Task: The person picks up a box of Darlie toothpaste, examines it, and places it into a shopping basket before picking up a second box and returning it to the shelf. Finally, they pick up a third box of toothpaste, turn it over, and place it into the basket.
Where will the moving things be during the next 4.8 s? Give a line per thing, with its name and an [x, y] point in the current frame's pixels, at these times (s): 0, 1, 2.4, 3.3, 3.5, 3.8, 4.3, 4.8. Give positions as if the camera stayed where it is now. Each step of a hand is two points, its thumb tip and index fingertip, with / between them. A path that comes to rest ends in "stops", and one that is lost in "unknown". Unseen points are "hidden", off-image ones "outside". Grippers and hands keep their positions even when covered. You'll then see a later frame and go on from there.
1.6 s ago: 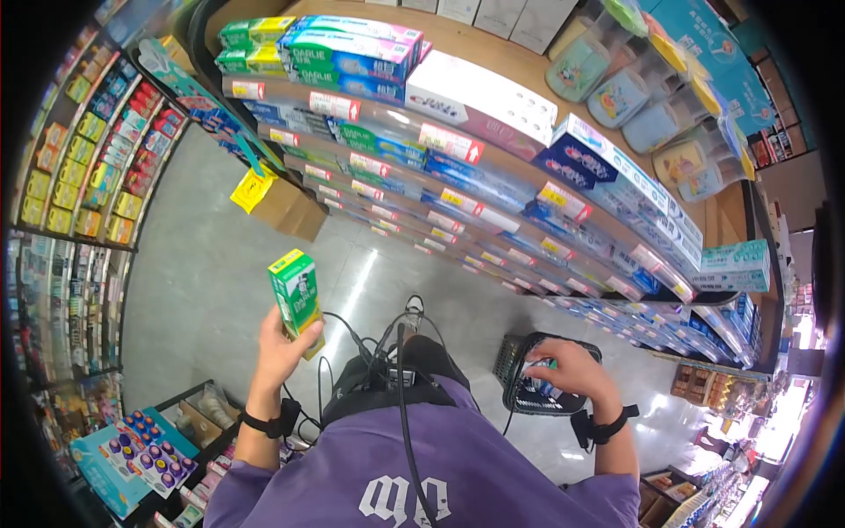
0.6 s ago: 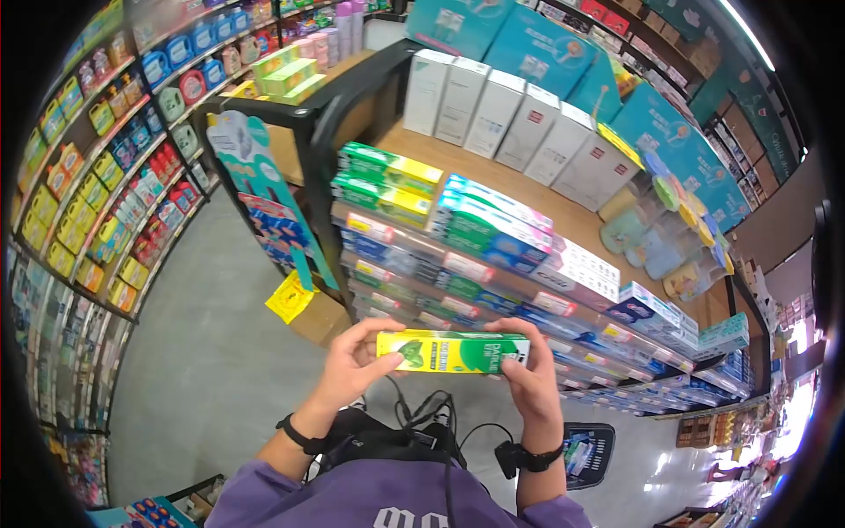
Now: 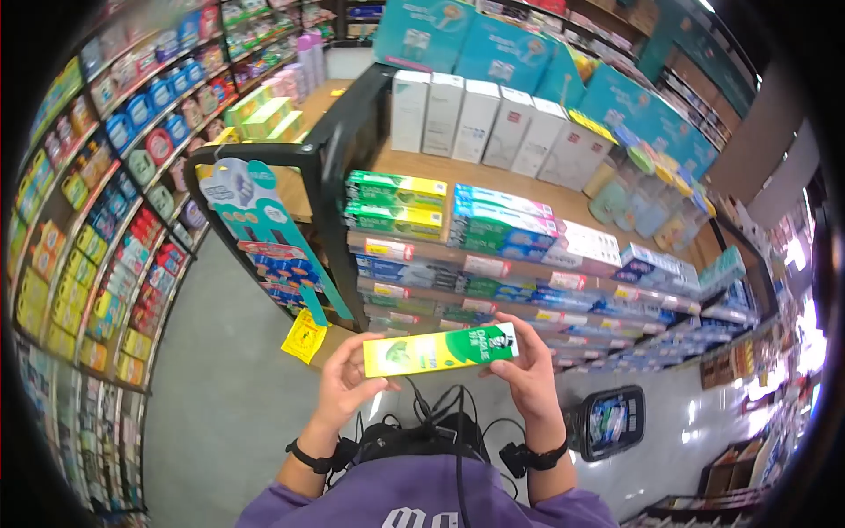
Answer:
green and yellow Darlie toothpaste box: [440, 350] [439, 366] hidden [424, 331] [427, 328] [427, 328] [423, 324] [427, 320]
left hand: [386, 386]/[381, 337] [375, 352]/[386, 372] unknown
right hand: [492, 368]/[502, 316] [497, 378]/[490, 358] unknown

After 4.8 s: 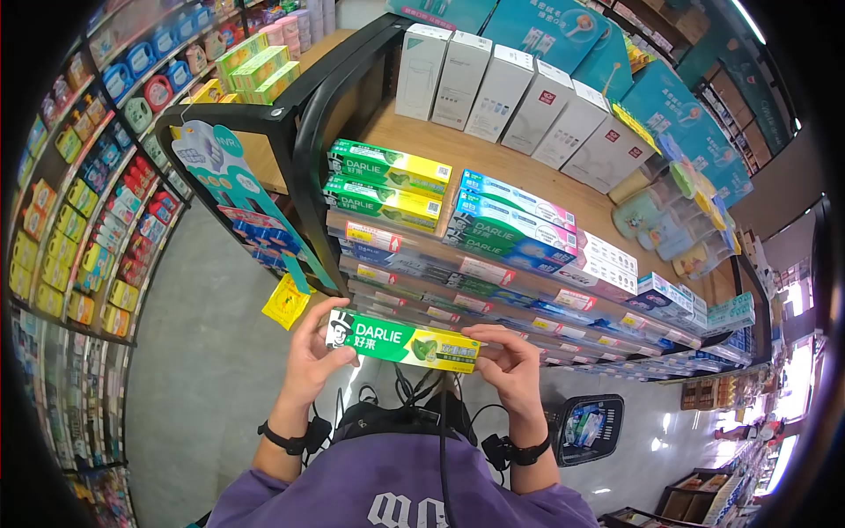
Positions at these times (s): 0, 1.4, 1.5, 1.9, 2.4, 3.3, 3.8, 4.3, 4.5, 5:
green and yellow Darlie toothpaste box: [403, 342] [368, 385] [374, 385] [382, 385] [382, 382] [400, 391] [400, 378] [399, 378] [398, 380] [392, 383]
left hand: [355, 352]/[344, 300] [318, 388]/[320, 335] [313, 384]/[324, 337] [308, 373]/[330, 342] [310, 374]/[332, 344] [329, 384]/[345, 356] [330, 391]/[335, 348] [333, 387]/[330, 352] [335, 389]/[331, 351] [330, 394]/[325, 356]
right hand: [479, 363]/[473, 336] [445, 410]/[439, 387] [449, 408]/[444, 385] [457, 405]/[453, 380] [459, 397]/[454, 370] [454, 404]/[464, 364] [452, 397]/[465, 363] [457, 405]/[470, 373] [457, 410]/[469, 380] [449, 411]/[460, 382]

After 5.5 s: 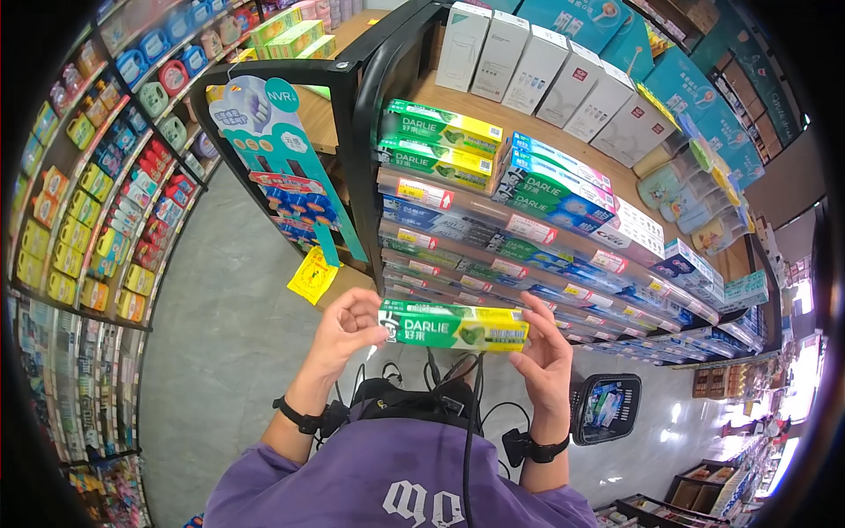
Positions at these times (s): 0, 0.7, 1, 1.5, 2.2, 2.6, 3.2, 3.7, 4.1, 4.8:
green and yellow Darlie toothpaste box: [454, 326] [457, 329] [453, 346] [447, 343] [408, 368] [434, 327] [451, 334] [444, 325] [442, 325] [439, 117]
left hand: [386, 332]/[382, 303] [385, 326]/[393, 303] [384, 315]/[386, 339] [369, 306]/[391, 335] [365, 314]/[400, 317] [368, 320]/[363, 288] [419, 369]/[418, 307] [386, 360]/[389, 307] [383, 348]/[391, 296] [329, 318]/[331, 299]
right hand: [510, 356]/[526, 311] [523, 345]/[521, 320] [531, 340]/[515, 346] [520, 375]/[516, 336] [451, 401]/[450, 360] [518, 316]/[501, 289] [505, 311]/[503, 284] [510, 325]/[509, 296] [489, 337]/[494, 315] [483, 142]/[483, 118]

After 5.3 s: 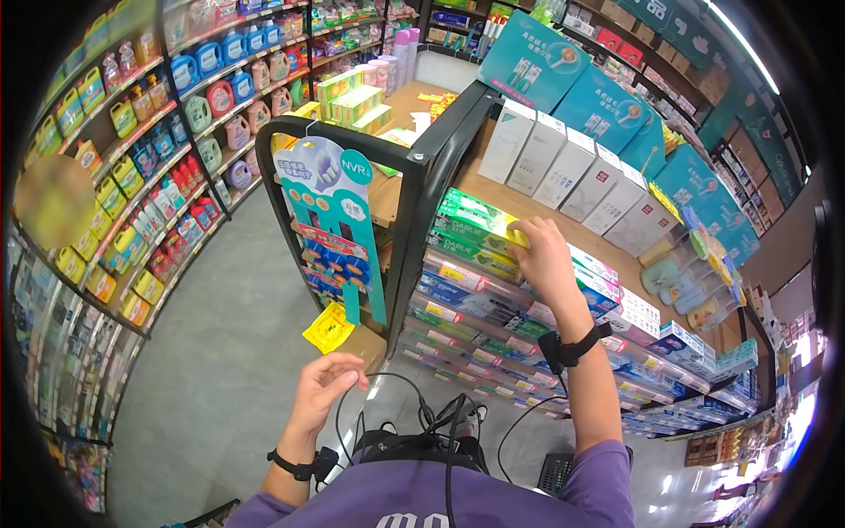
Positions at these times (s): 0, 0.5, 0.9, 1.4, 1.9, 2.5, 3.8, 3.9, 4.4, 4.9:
left hand: [356, 375]/[360, 364] [365, 378]/[370, 369] [354, 391]/[359, 381] [351, 387]/[359, 378] [355, 385]/[362, 376] [349, 387]/[356, 379] [410, 362]/[418, 358] [428, 360]/[435, 357] [671, 425]/[672, 445] [715, 516]/[725, 511]
right hand: [515, 250]/[515, 231] [486, 251]/[486, 194] [479, 250]/[468, 195] [479, 249]/[468, 198] [478, 250]/[467, 197] [479, 248]/[468, 196] [593, 285]/[608, 244] [609, 312]/[624, 275] [624, 436]/[630, 421] [626, 494]/[630, 484]

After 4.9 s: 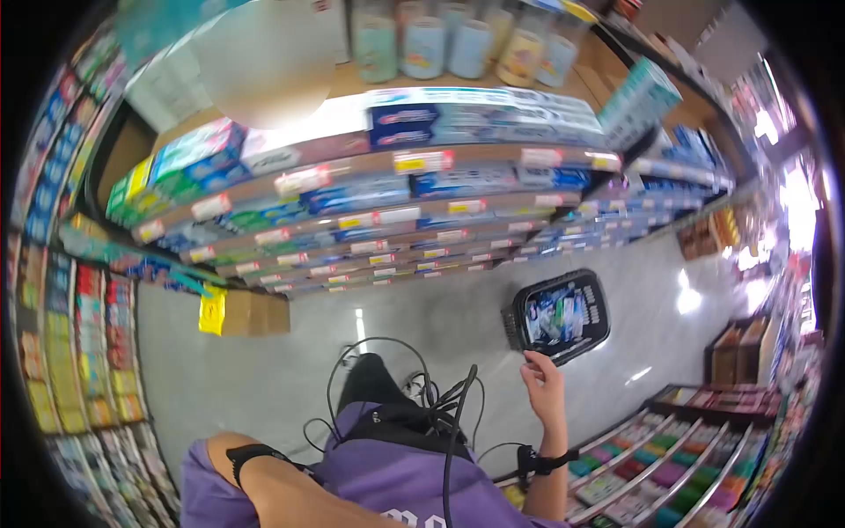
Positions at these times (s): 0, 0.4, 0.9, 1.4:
left hand: outside [493, 273]/[492, 262] [555, 233]/[554, 232] [518, 247]/[500, 250]
right hand: [524, 369]/[527, 353] [533, 373]/[535, 370] [551, 355]/[548, 357] [544, 302]/[552, 296]

